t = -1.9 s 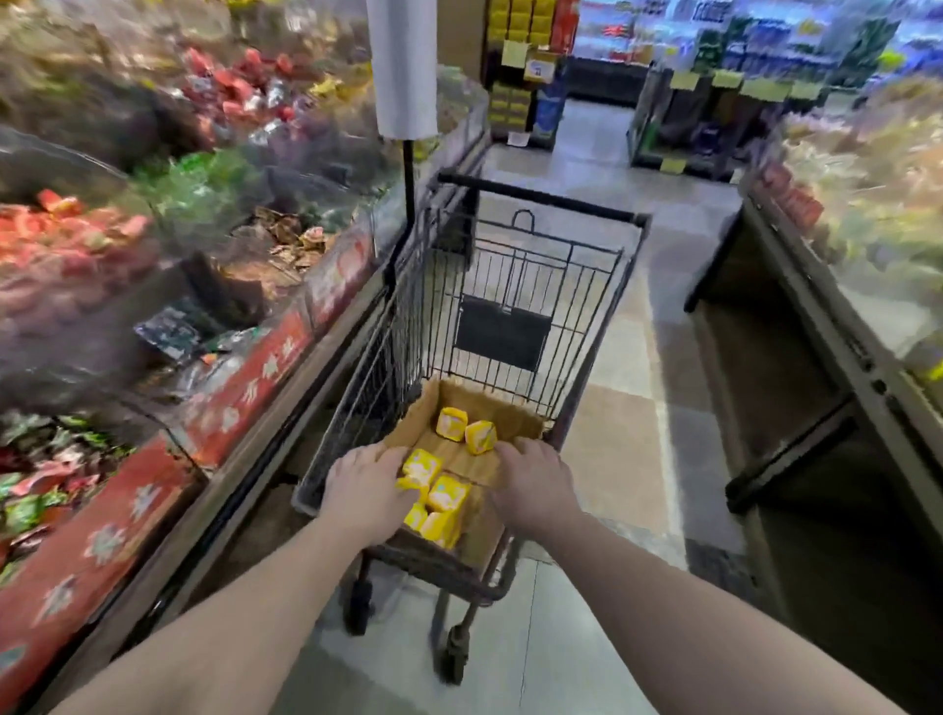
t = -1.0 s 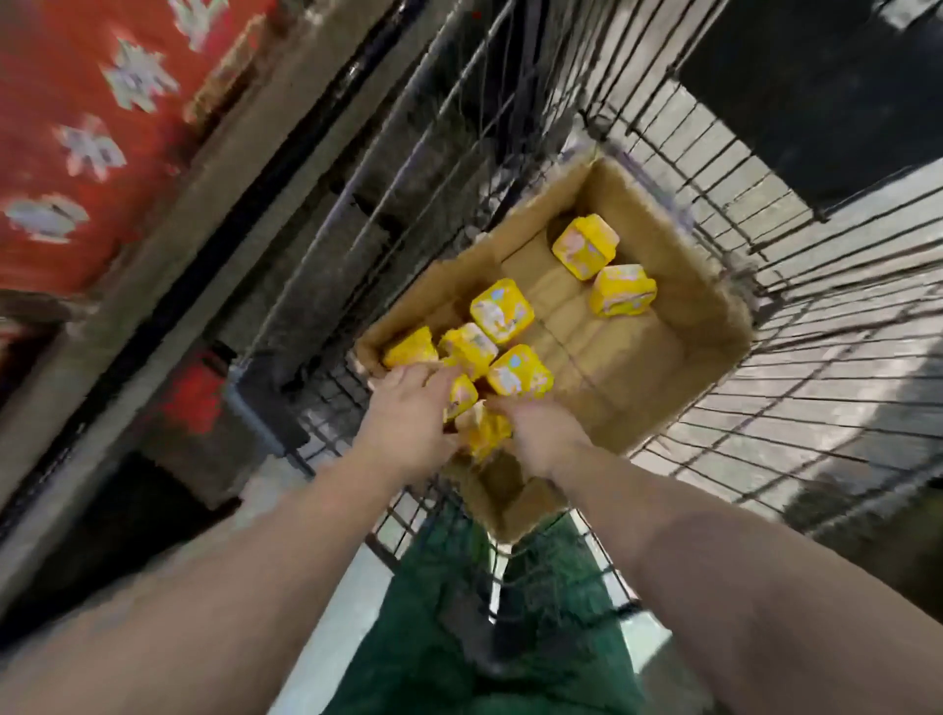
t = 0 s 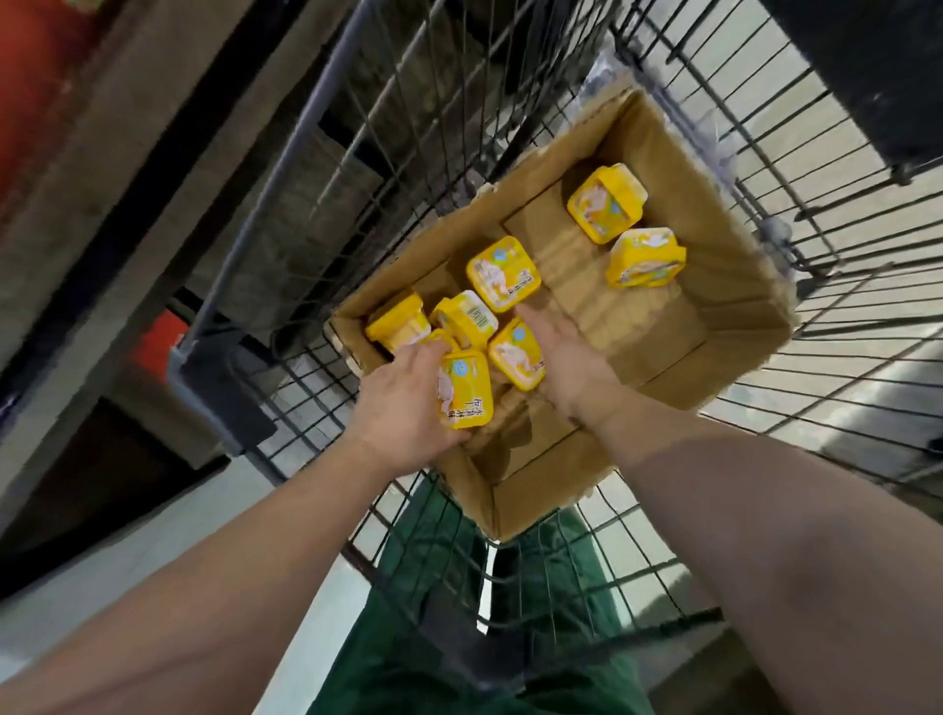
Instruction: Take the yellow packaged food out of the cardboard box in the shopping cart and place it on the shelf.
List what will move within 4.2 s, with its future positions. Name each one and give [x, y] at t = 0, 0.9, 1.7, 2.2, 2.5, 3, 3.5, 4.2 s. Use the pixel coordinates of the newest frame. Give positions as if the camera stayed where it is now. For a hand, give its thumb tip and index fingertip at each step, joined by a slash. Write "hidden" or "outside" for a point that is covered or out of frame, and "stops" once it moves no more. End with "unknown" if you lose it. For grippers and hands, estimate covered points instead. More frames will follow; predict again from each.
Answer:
yellow jelly tub: [464, 389] [118, 654] outside outside outside outside outside outside
yellow jelly tub: [519, 354] [258, 632] outside outside outside outside outside outside
left hand: [474, 427]/[445, 337] outside/[138, 556] outside outside outside outside outside outside
right hand: [542, 384]/[523, 306] outside/[248, 490] outside outside outside outside outside outside

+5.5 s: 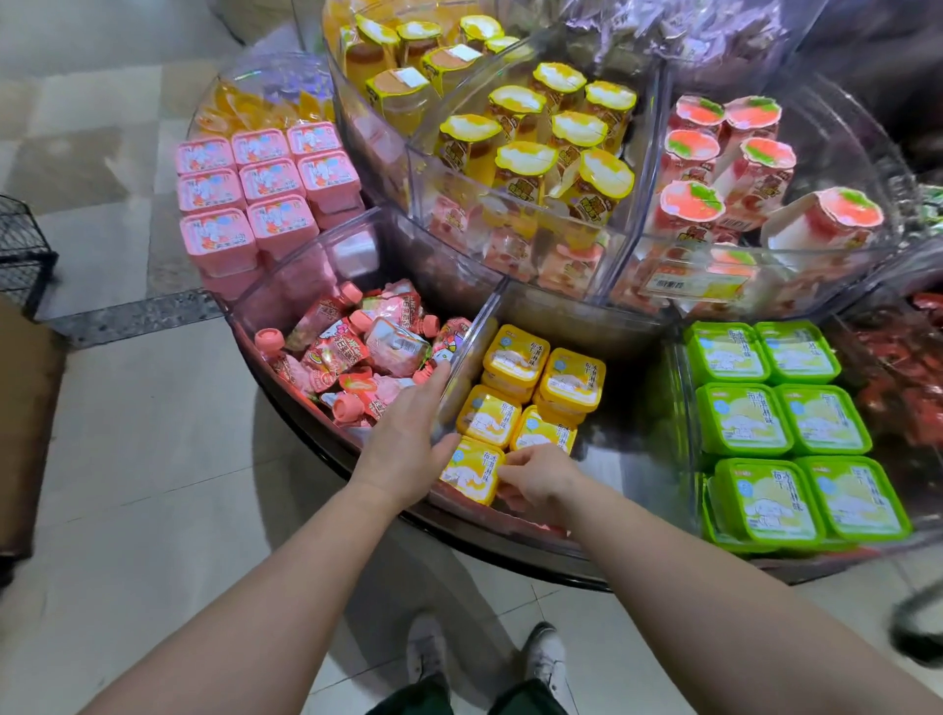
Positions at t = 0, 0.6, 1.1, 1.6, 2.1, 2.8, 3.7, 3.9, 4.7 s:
left hand: [457, 432]/[442, 355] [449, 438]/[442, 356] [456, 437]/[445, 355] [743, 406]/[725, 325] outside outside outside outside outside
right hand: [503, 475]/[496, 479] [492, 479]/[489, 483] [512, 451]/[512, 454] [785, 433]/[825, 361] outside outside outside outside outside

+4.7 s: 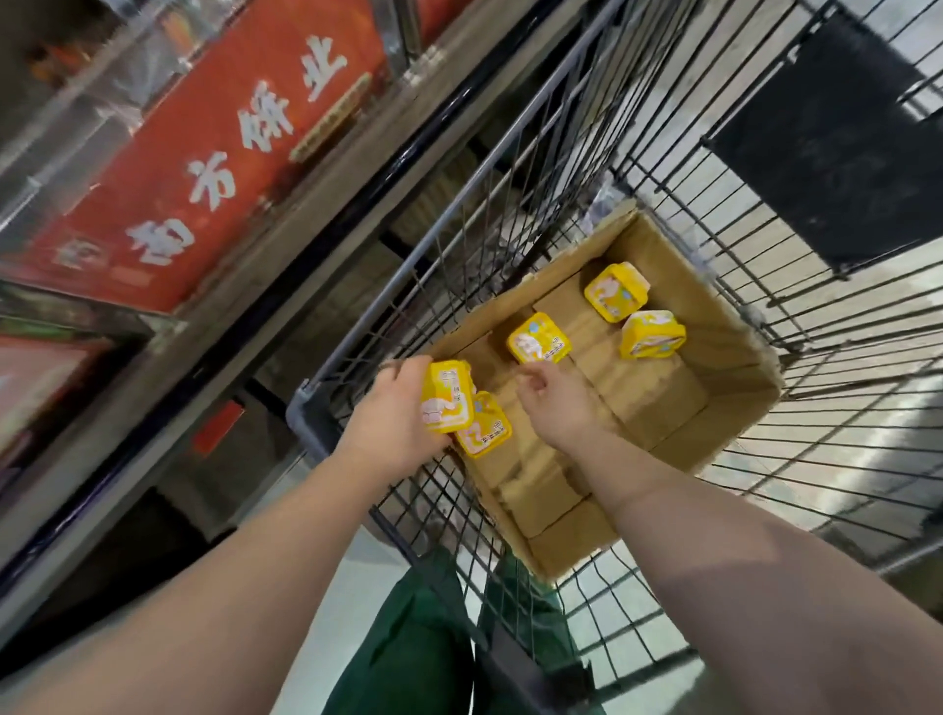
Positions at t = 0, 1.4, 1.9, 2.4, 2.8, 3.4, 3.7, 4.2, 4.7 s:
yellow jelly tub: [448, 395] outside hidden hidden hidden outside outside outside outside
yellow jelly tub: [483, 425] outside hidden hidden outside outside outside outside outside
left hand: [447, 426]/[433, 356] outside unknown
right hand: [517, 382]/[517, 368] outside/[439, 683] unknown

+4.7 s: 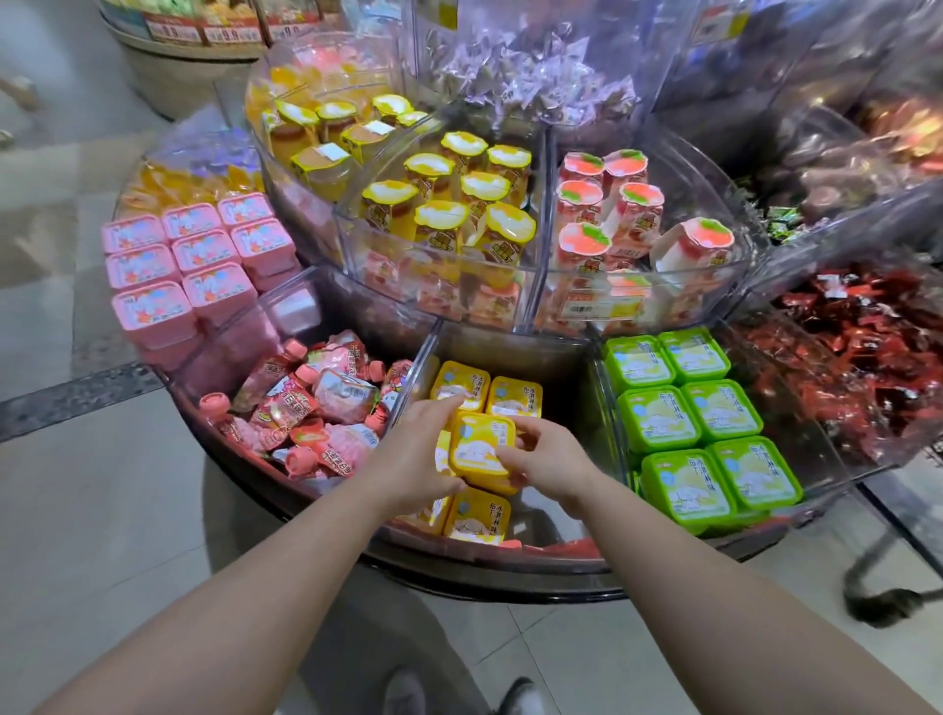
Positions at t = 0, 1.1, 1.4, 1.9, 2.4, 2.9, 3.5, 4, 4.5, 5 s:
yellow jelly tub: [483, 447] [440, 442] hidden hidden hidden hidden hidden hidden hidden hidden
left hand: [468, 484]/[462, 393] [439, 469]/[416, 385] [595, 395]/[568, 331] outside outside outside outside outside outside outside
right hand: [496, 452]/[500, 421] [476, 448]/[491, 407] [622, 394]/[639, 342] outside outside outside outside outside outside outside

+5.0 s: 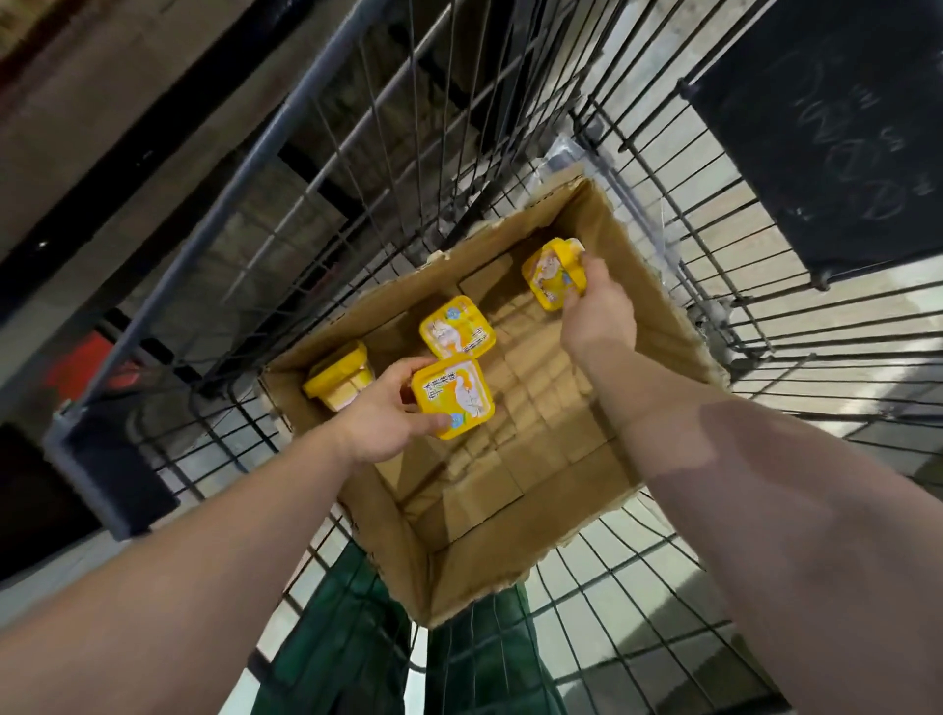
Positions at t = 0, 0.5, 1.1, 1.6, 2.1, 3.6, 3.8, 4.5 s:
yellow jelly tub: [452, 395] [425, 397] outside hidden hidden hidden hidden hidden
yellow jelly tub: [556, 273] [557, 370] [237, 686] hidden hidden outside outside outside
left hand: [446, 427]/[439, 366] [412, 439]/[405, 367] outside unknown
right hand: [572, 289]/[581, 256] [586, 392]/[591, 357] outside/[289, 660] unknown

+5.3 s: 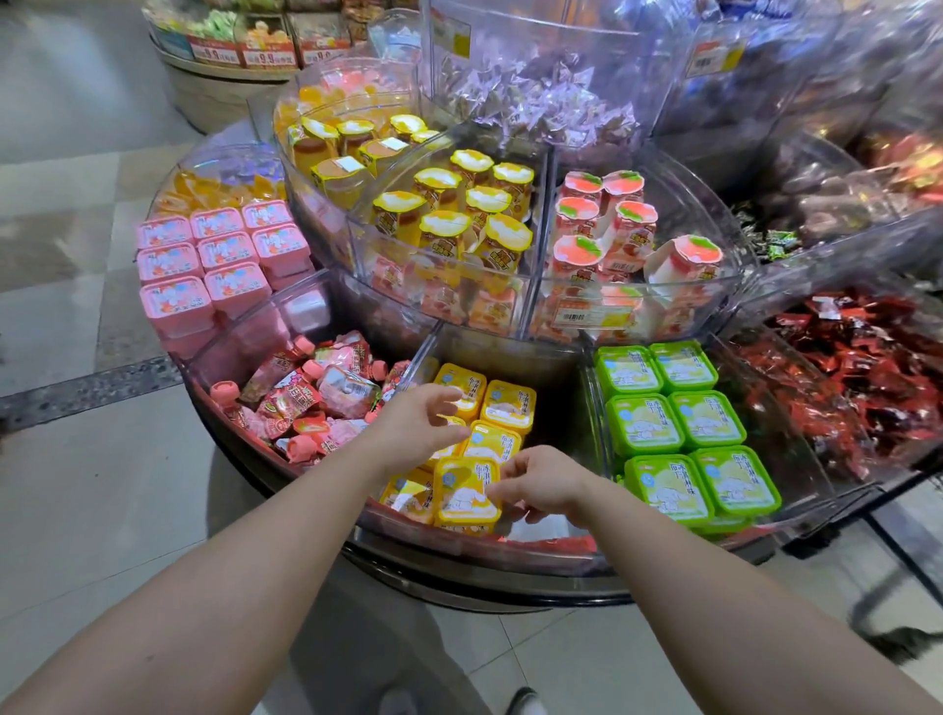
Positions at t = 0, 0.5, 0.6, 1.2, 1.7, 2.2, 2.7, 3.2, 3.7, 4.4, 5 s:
yellow jelly tub: [467, 492] [438, 499] [435, 498] [407, 487] [411, 491] hidden hidden hidden hidden hidden hidden
left hand: [469, 430]/[462, 391] [410, 446]/[409, 380] [407, 451]/[407, 381] [401, 452]/[406, 379] [462, 381]/[452, 355] outside outside outside outside outside outside
right hand: [486, 492]/[501, 493] [454, 507]/[470, 513] [449, 506]/[465, 513] [421, 500]/[440, 503] [555, 416]/[561, 404] outside outside outside outside outside outside

